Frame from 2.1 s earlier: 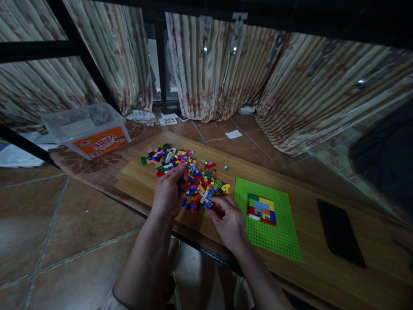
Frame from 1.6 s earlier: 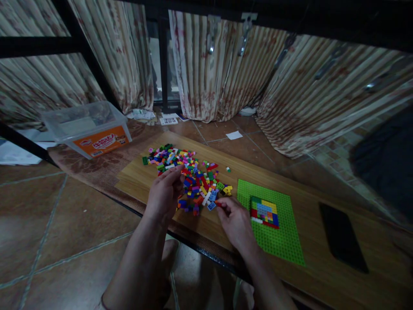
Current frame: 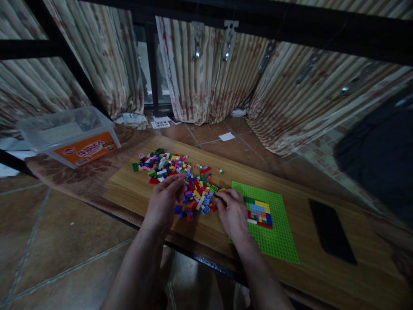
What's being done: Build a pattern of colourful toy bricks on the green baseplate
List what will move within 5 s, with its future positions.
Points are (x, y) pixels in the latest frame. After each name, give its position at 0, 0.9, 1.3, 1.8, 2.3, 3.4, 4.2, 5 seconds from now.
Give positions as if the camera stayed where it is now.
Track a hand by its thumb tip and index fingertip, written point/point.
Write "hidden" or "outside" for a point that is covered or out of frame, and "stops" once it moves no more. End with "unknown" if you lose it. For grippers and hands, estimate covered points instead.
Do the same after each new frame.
small red brick: hidden (229, 197) (242, 208) (270, 209) (255, 213) (255, 216) hidden hidden
left hand: (188, 179)/(186, 176) (226, 205)/(229, 198) (240, 214)/(245, 209) (240, 217)/(243, 211) (243, 222)/(246, 216) (247, 225)/(251, 218) (244, 227)/(254, 216) (235, 205)/(237, 194)
right hand: (219, 199)/(214, 194) (234, 202)/(229, 197) (245, 210)/(242, 209) (273, 212)/(269, 209) (259, 215)/(254, 215) (261, 215)/(260, 211) (259, 211)/(258, 212) (289, 203)/(281, 204)

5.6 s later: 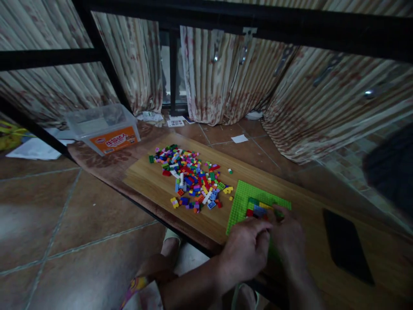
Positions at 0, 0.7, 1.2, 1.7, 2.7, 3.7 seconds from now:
narrow red brick: (220, 204) (250, 206) (273, 208) (257, 215) (258, 216) hidden
left hand: (266, 232)/(279, 227) (267, 240)/(278, 233) (239, 206)/(243, 200) (244, 221)/(247, 217) (246, 223)/(248, 220) (246, 228)/(256, 216)

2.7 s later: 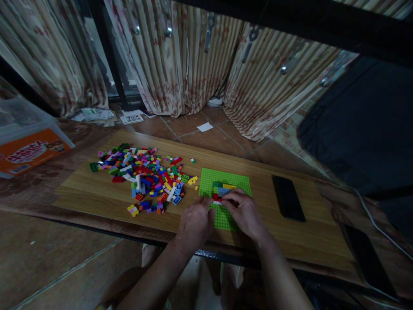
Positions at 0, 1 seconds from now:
left hand: (211, 209)/(214, 205) (213, 213)/(221, 199)
right hand: (223, 201)/(220, 202) (236, 190)/(233, 191)

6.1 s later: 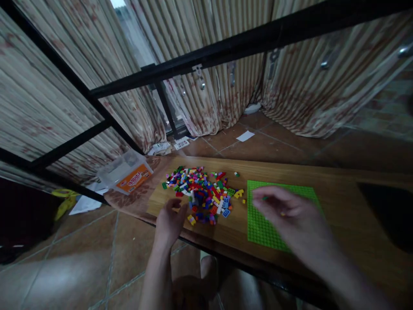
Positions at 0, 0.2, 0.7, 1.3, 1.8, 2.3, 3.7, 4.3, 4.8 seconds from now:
small grey-blue brick: hidden hidden hidden (195, 203) (205, 201) (229, 203) (301, 193) (295, 194) (287, 197)
left hand: (187, 204)/(184, 202) (190, 221)/(184, 217) (193, 220)/(194, 212) (194, 219)/(198, 212) (210, 202)/(215, 198) (232, 210)/(234, 198) (240, 200)/(243, 205) (243, 198)/(247, 197) (266, 200)/(271, 191)

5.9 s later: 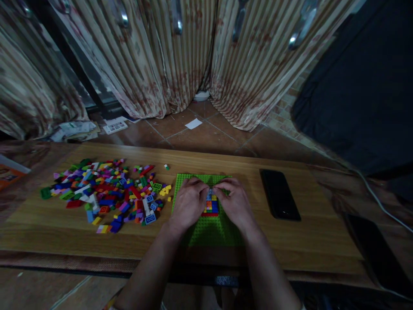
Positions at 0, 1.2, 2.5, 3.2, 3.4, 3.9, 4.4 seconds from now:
small grey-blue brick: (210, 191) (200, 194) hidden hidden hidden hidden hidden
small light blue brick: hidden hidden (166, 208) (214, 199) stops
left hand: (208, 188)/(211, 194) (134, 177)/(142, 175) (139, 193)/(144, 188) (207, 219)/(207, 201) (209, 221)/(208, 201) stops
right hand: (215, 188)/(212, 189) (230, 178)/(227, 178) (170, 210)/(169, 202) (218, 197)/(217, 200) (217, 197)/(216, 202) (216, 197)/(217, 204) (215, 197)/(216, 208)

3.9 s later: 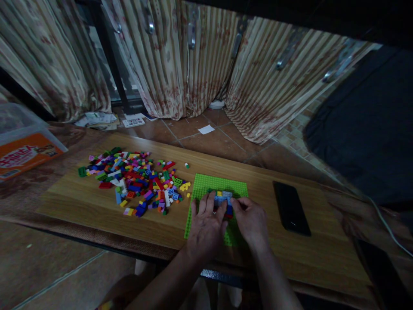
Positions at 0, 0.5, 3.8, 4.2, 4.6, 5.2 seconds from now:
small light blue brick: (229, 201) (229, 200) (217, 198) hidden hidden hidden
long white brick: (167, 198) (167, 198) hidden (205, 191) (232, 202) (218, 189)
left hand: (225, 221)/(226, 202) (224, 222)/(226, 202) (182, 203)/(188, 195) (193, 204)/(194, 195) (210, 210)/(213, 202) (206, 199)/(207, 188)

